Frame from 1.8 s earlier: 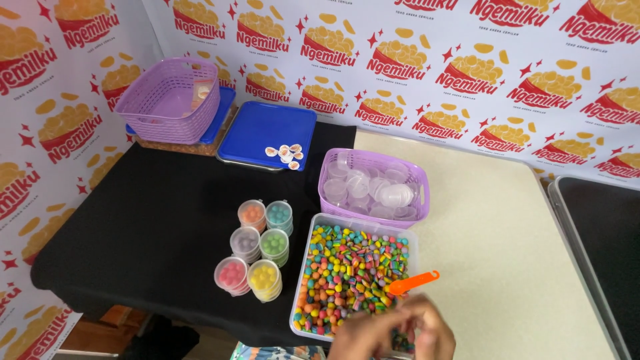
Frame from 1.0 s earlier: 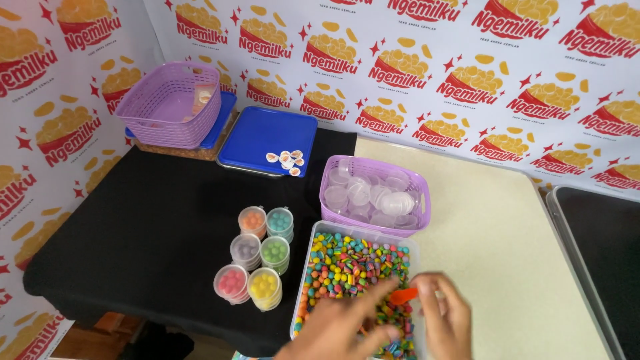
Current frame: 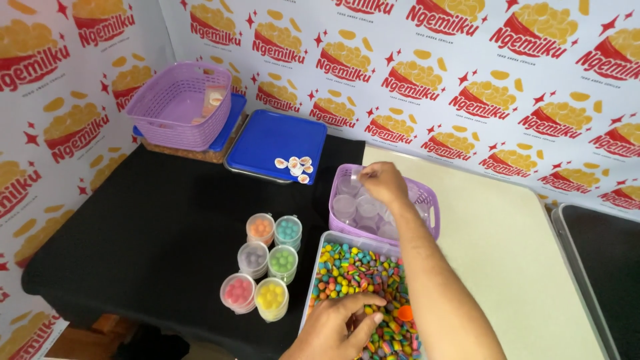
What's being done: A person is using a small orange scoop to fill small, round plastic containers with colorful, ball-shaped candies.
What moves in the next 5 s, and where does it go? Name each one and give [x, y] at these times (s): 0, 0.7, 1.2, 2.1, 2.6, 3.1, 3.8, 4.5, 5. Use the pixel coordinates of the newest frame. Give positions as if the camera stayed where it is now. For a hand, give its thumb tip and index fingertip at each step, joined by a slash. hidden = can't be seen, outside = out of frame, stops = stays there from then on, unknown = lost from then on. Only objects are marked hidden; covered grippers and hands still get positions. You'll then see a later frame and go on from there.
small orange plastic scoop: [406, 313] [406, 313] [428, 313] [417, 294] [417, 287] [412, 289] [411, 291] [366, 312] [362, 317]
small clear plastic cup with hinged lid: [351, 183] [382, 261] [367, 290] [368, 280] [360, 275] [360, 275] [351, 266] stops
left hand: [381, 314]/[387, 303] [376, 300]/[351, 245] [379, 312]/[355, 264] [374, 303]/[363, 259] [364, 294]/[352, 255] [363, 293]/[350, 255] [355, 282]/[343, 248] stops
right hand: [358, 175]/[356, 177] [400, 276]/[394, 270] [440, 316]/[438, 297] [438, 290]/[432, 282] [423, 278]/[420, 272] [412, 282]/[404, 285] [421, 282]/[412, 275] [371, 302]/[361, 301] [367, 302]/[356, 308]

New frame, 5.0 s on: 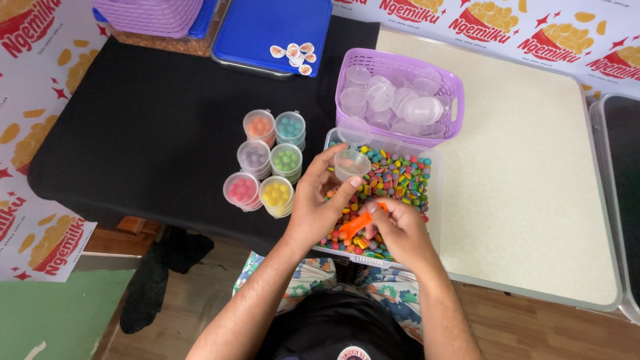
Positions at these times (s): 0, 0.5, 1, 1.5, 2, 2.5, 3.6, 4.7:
small orange plastic scoop: [361, 221] [416, 201] [404, 191] [360, 216] [359, 227] [358, 229] [404, 201] [417, 194]
small clear plastic cup with hinged lid: [351, 166] [366, 179] [372, 184] [355, 167] [354, 169] [354, 171] [375, 195] [372, 186]
left hand: [356, 181]/[344, 145] [375, 197]/[363, 155] [375, 202]/[375, 162] [357, 185]/[349, 145] [357, 189]/[346, 147] [358, 191]/[347, 148] [375, 215]/[378, 171] [375, 202]/[373, 161]
right hand: [370, 206]/[358, 213] [442, 192]/[429, 190] [430, 191]/[413, 185] [367, 207]/[357, 206] [368, 212]/[357, 222] [364, 212]/[354, 222] [430, 192]/[413, 192] [443, 200]/[425, 192]

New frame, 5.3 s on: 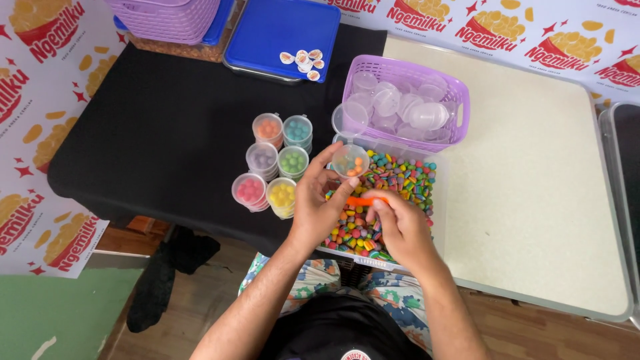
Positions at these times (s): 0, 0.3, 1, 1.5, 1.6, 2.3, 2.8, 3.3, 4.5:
small orange plastic scoop: [364, 202] [358, 201] [358, 212] [412, 196] [419, 194] [401, 191] [419, 185] [362, 207] [346, 217]
small clear plastic cup with hinged lid: [350, 162] [351, 164] [355, 167] [368, 180] [370, 183] [378, 187] [374, 181] [355, 164] [321, 207]
left hand: [353, 181]/[335, 144] [357, 183]/[339, 144] [358, 185]/[342, 145] [369, 199]/[363, 157] [371, 199]/[367, 162] [380, 204]/[378, 162] [376, 199]/[372, 160] [356, 181]/[344, 142] [326, 226]/[310, 181]
right hand: [376, 202]/[362, 196] [362, 200]/[347, 200] [369, 204]/[352, 206] [435, 186]/[422, 183] [443, 185]/[431, 182] [422, 193]/[404, 187] [448, 191]/[432, 181] [370, 205]/[354, 201] [359, 204]/[341, 208]

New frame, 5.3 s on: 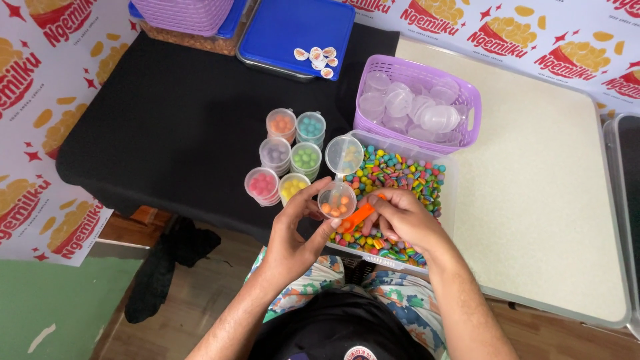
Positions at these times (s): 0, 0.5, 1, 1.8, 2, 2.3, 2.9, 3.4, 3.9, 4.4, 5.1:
small orange plastic scoop: [359, 214] [380, 210] [408, 196] [410, 202] [406, 199] [363, 210] [359, 214] [359, 215] [367, 214] [443, 196] [431, 190]
small clear plastic cup with hinged lid: [337, 201] [345, 206] [368, 217] [362, 214] [342, 198] [337, 195] [338, 198] [338, 199] [341, 198] [398, 201] [396, 197]
left hand: [337, 221]/[325, 177] [347, 224]/[336, 181] [369, 233]/[365, 193] [368, 231]/[360, 192] [343, 218]/[333, 177] [340, 217]/[329, 173] [338, 217]/[328, 175] [338, 218]/[329, 176] [344, 220]/[331, 176] [399, 222]/[396, 177] [398, 217]/[394, 167]
right hand: [372, 200]/[359, 204] [400, 195]/[383, 196] [427, 184]/[410, 181] [433, 201]/[411, 194] [428, 195]/[408, 190] [377, 204]/[361, 202] [374, 207]/[357, 207] [372, 206]/[358, 205] [385, 203]/[368, 203] [466, 186]/[452, 179] [452, 189]/[431, 182]

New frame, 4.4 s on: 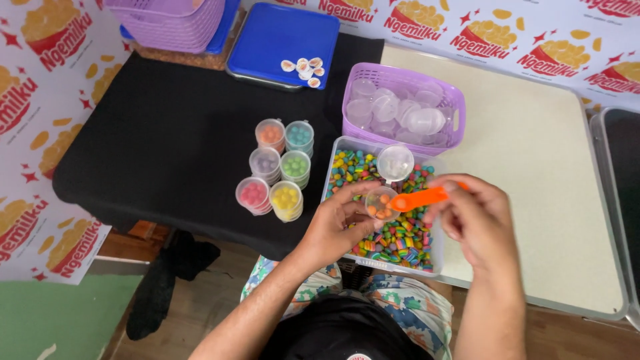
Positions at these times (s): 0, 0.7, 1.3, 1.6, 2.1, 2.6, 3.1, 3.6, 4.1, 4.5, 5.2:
small orange plastic scoop: [424, 197] [410, 192] [441, 188] [385, 209] [378, 214] [367, 215] [364, 228] [365, 234] [420, 188] [405, 182] [431, 187]
small clear plastic cup with hinged lid: [381, 204] [377, 200] [368, 188] [361, 183] [361, 185] [361, 186] [361, 186] [362, 187] [372, 197] [373, 197] [363, 192]
left hand: [382, 224]/[378, 181] [381, 220]/[375, 171] [371, 207]/[361, 166] [362, 200]/[350, 161] [360, 203]/[349, 163] [361, 203]/[350, 165] [361, 204]/[351, 165] [363, 205]/[353, 165] [373, 217]/[367, 173] [371, 215]/[362, 169] [367, 212]/[350, 169]
right hand: [445, 186]/[432, 180] [430, 190]/[410, 184] [467, 186]/[450, 179] [398, 208]/[384, 201] [391, 206]/[377, 206] [372, 212]/[357, 213] [375, 217]/[358, 218] [374, 222]/[363, 225] [433, 176]/[423, 172] [419, 179]/[405, 174] [450, 183]/[436, 176]

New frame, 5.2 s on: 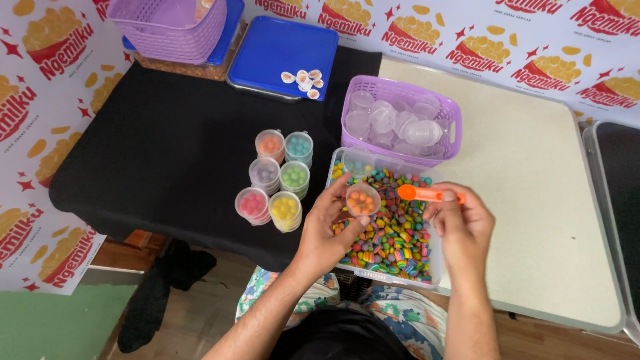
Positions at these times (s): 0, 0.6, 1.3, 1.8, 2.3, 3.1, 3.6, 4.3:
small orange plastic scoop: [429, 195] [390, 211] [372, 230] [378, 229] [408, 215] [363, 224] [360, 222] [370, 197]
small clear plastic cup with hinged lid: [362, 200] [343, 189] [355, 199] [358, 200] [363, 202] [350, 191] stops
left hand: [366, 219]/[349, 177] [347, 207]/[338, 170] [367, 217]/[347, 181] [368, 219]/[350, 180] [371, 218]/[360, 181] [359, 206]/[342, 169] [359, 206]/[340, 168] [356, 205]/[336, 168]
right hand: [447, 191]/[434, 185] [401, 211]/[394, 201] [383, 225]/[369, 234] [387, 218]/[375, 220] [426, 203]/[415, 202] [368, 224]/[353, 219] [366, 218]/[349, 218] [374, 192]/[357, 192]

